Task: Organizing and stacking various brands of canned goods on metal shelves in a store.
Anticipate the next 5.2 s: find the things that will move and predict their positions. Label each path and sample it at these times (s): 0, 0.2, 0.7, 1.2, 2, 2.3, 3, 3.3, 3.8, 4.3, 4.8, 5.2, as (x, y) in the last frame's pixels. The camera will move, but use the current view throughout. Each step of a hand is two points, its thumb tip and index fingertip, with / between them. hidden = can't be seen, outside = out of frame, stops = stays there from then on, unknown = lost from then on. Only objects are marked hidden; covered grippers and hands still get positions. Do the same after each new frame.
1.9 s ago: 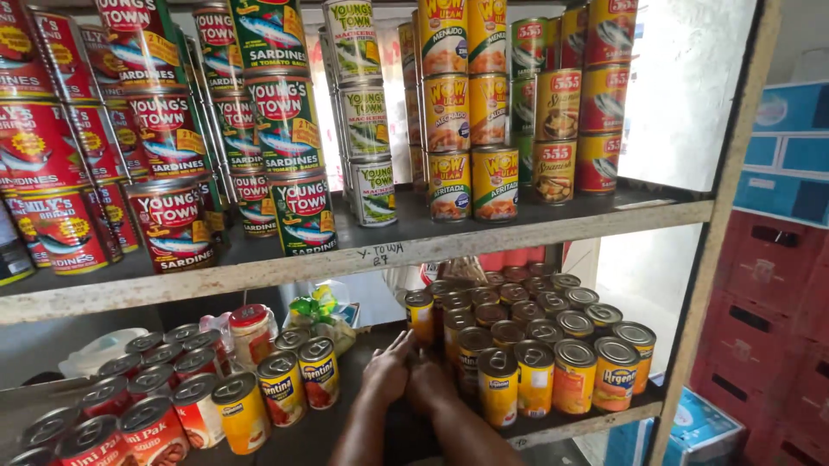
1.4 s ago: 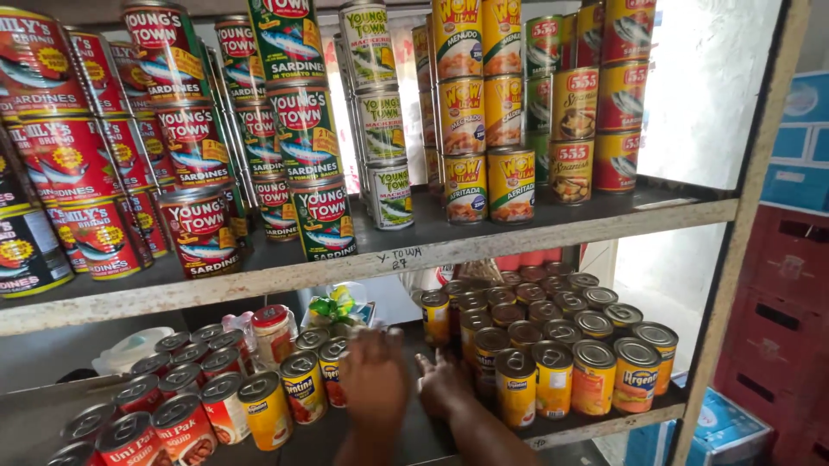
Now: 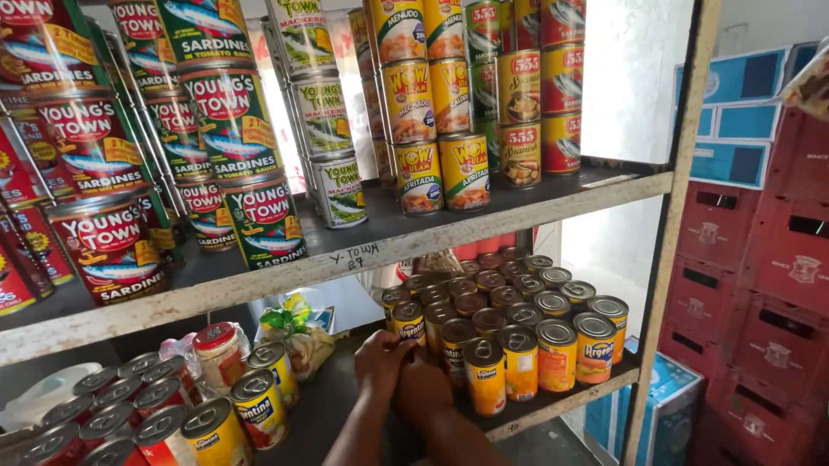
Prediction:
yellow and red Argentina can: (260, 408) (260, 408) (260, 408) (260, 408) (260, 408) (245, 405) (324, 393) (397, 355) (404, 339) stops
yellow Argentina can: (216, 435) (216, 435) (216, 435) (216, 435) (214, 430) (206, 435) (276, 417) (352, 383) (375, 359) (373, 356) (383, 360) (424, 367)
left hand: (413, 342)/(396, 342) (412, 345)/(396, 346) (397, 337)/(377, 321) (399, 328)/(384, 319) (246, 461)/(222, 442) (234, 440)/(167, 438) (286, 447)/(275, 429) (362, 409)/(347, 386) (381, 389)/(364, 366) (372, 390)/(362, 362) (386, 393)/(375, 368) (407, 401)/(407, 380)
right hand: (397, 382)/(406, 357) (399, 378)/(406, 354) (399, 383)/(407, 353) (387, 386)/(406, 340) (335, 417)/(327, 386) (232, 436)/(249, 371) (317, 404)/(330, 372) (393, 374)/(396, 345) (384, 377)/(403, 350) (384, 381)/(395, 338) (398, 372)/(407, 377) (402, 407)/(407, 391)

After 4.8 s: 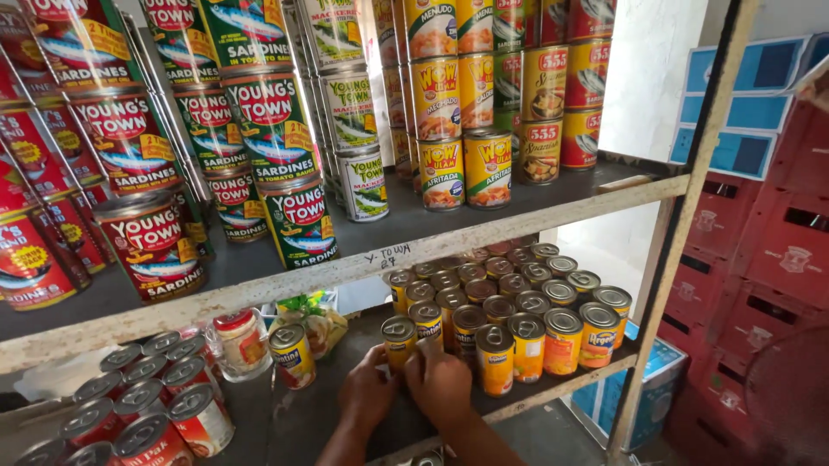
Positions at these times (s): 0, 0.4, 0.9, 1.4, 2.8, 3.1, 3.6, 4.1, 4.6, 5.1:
yellow Argentina can: (399, 342) (442, 349) stops
yellow Argentina can: (293, 356) (293, 356) (288, 350) (360, 367) (467, 372) (469, 370) (473, 378) stops
left hand: (400, 372)/(388, 348) (420, 380)/(420, 360) (313, 356)/(255, 352) (378, 389)/(361, 366) (436, 351)/(404, 321) (443, 342)/(415, 319) (418, 404)/(386, 372) outside/(382, 453) outside outside/(349, 462)
right hand: (413, 353)/(421, 357) (419, 387)/(422, 371) (418, 394)/(426, 363) (438, 395)/(436, 392) (463, 403)/(484, 402) (469, 403)/(489, 405) (460, 428)/(471, 426) outside/(378, 440) outside/(364, 435) (344, 427)/(370, 428)

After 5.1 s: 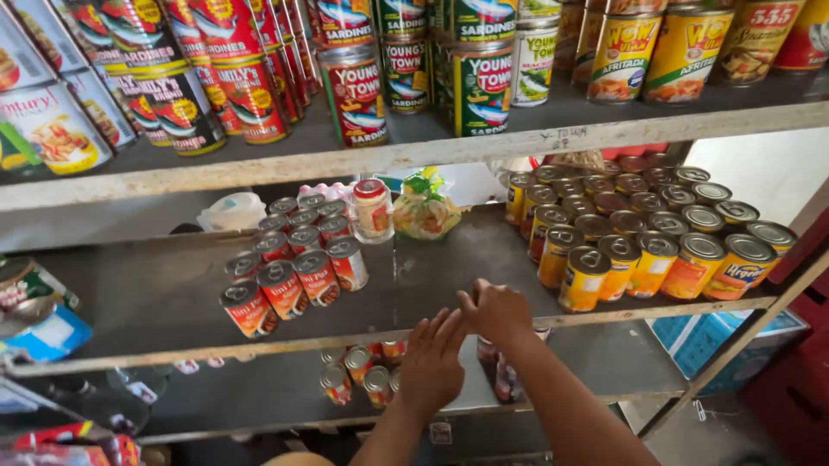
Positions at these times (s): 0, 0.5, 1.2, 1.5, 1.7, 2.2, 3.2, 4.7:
red Uni Pak can: (249, 308) (235, 309) (342, 301) (447, 279) (483, 277) (487, 270) (487, 273) (498, 259)
red Uni Pak can: (347, 263) (347, 263) (347, 263) (347, 263) (347, 263) (346, 257) (470, 243) (486, 215)
left hand: (454, 354)/(463, 320) (259, 309)/(192, 303) (352, 308)/(312, 287) (458, 297)/(424, 266) (452, 290)/(457, 272) (399, 289)/(395, 269) (462, 265)/(449, 240) (294, 295)/(251, 281)
right hand: (459, 294)/(479, 300) (453, 292)/(480, 289) (440, 282)/(451, 281) (464, 277)/(479, 248) (461, 280)/(501, 241) (466, 277)/(498, 240) (471, 285)/(494, 254) (323, 294)/(332, 252)

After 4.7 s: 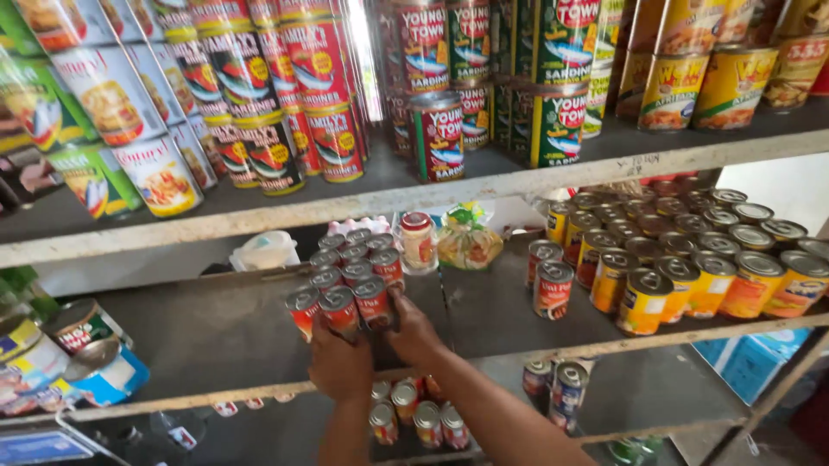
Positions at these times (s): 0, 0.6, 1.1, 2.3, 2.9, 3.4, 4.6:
red Uni Pak can: (552, 289) (552, 289) (552, 289) (552, 289) (552, 289) (547, 240) (544, 231)
red Uni Pak can: (543, 259) (543, 259) (543, 259) (543, 259) (543, 259) (551, 221) (544, 212)
red Uni Pak can: (373, 303) (420, 315) (557, 308) (567, 267) (568, 259) (575, 253) (580, 238)
red Uni Pak can: (339, 313) (385, 313) (507, 304) (518, 274) (564, 291) (555, 290) (566, 279)
left hand: (357, 327)/(316, 313) (394, 333)/(364, 307) (517, 329)/(492, 290) (528, 293)/(504, 264) (532, 307)/(520, 265) (516, 239)/(524, 236) (518, 220)/(505, 221)
right hand: (382, 325)/(390, 284) (412, 335)/(426, 299) (533, 324)/(566, 298) (538, 295)/(581, 261) (554, 308)/(582, 303) (545, 306)/(574, 311) (539, 309)/(554, 292)

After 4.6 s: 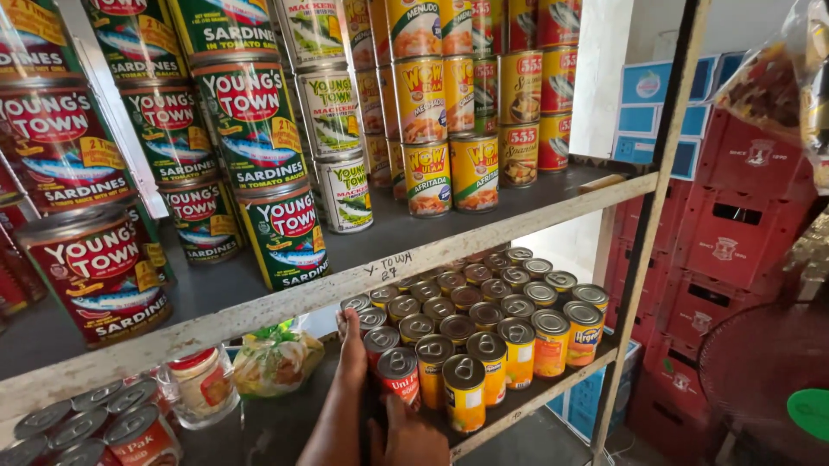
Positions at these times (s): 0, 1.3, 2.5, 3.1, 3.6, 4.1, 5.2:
red Uni Pak can: (370, 321) (378, 325) (372, 327) (376, 331) hidden hidden (369, 360)
red Uni Pak can: (382, 343) (373, 370) stops
red Uni Pak can: (399, 377) (401, 379) (373, 397) (372, 400) (372, 400) (375, 399) (378, 404)
left hand: (345, 311)/(338, 312) (384, 322)/(368, 304) (374, 325)/(364, 302) (383, 325)/(369, 298) (374, 337)/(359, 302) (364, 336)/(348, 297) (339, 375)/(330, 356)
right hand: (373, 426)/(389, 396) (380, 419)/(381, 379) (364, 429)/(381, 374) (365, 433)/(378, 377) (368, 430)/(381, 371) (369, 434)/(389, 366) (365, 434)/(388, 364)

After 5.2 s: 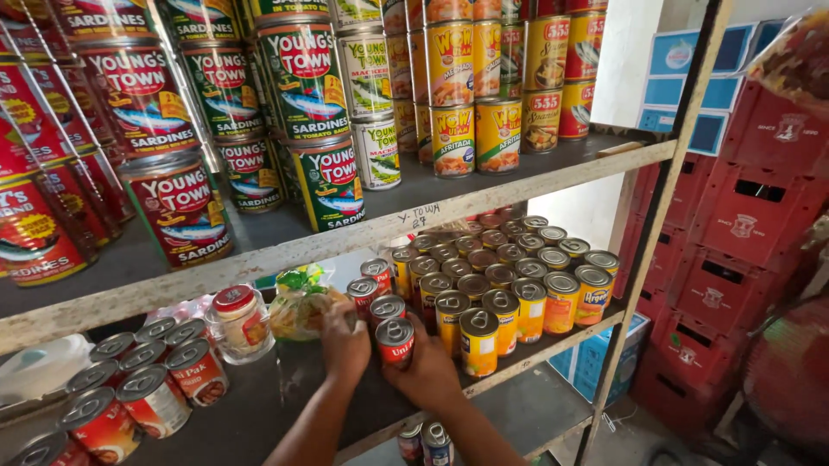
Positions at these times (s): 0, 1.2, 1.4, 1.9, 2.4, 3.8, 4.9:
red Uni Pak can: (376, 276) (379, 274) (380, 275) hidden hidden (358, 281) (355, 274)
left hand: (359, 322)/(350, 305) (394, 271)/(385, 261) (395, 265)/(384, 250) (391, 272)/(380, 263) (403, 269)/(387, 249) (351, 284)/(331, 282) (338, 291)/(372, 288)
right hand: (384, 368)/(405, 310) (375, 375)/(407, 305) (376, 375)/(409, 304) (375, 375)/(412, 304) (375, 374)/(409, 308) (374, 379)/(403, 316) (367, 369)/(388, 306)

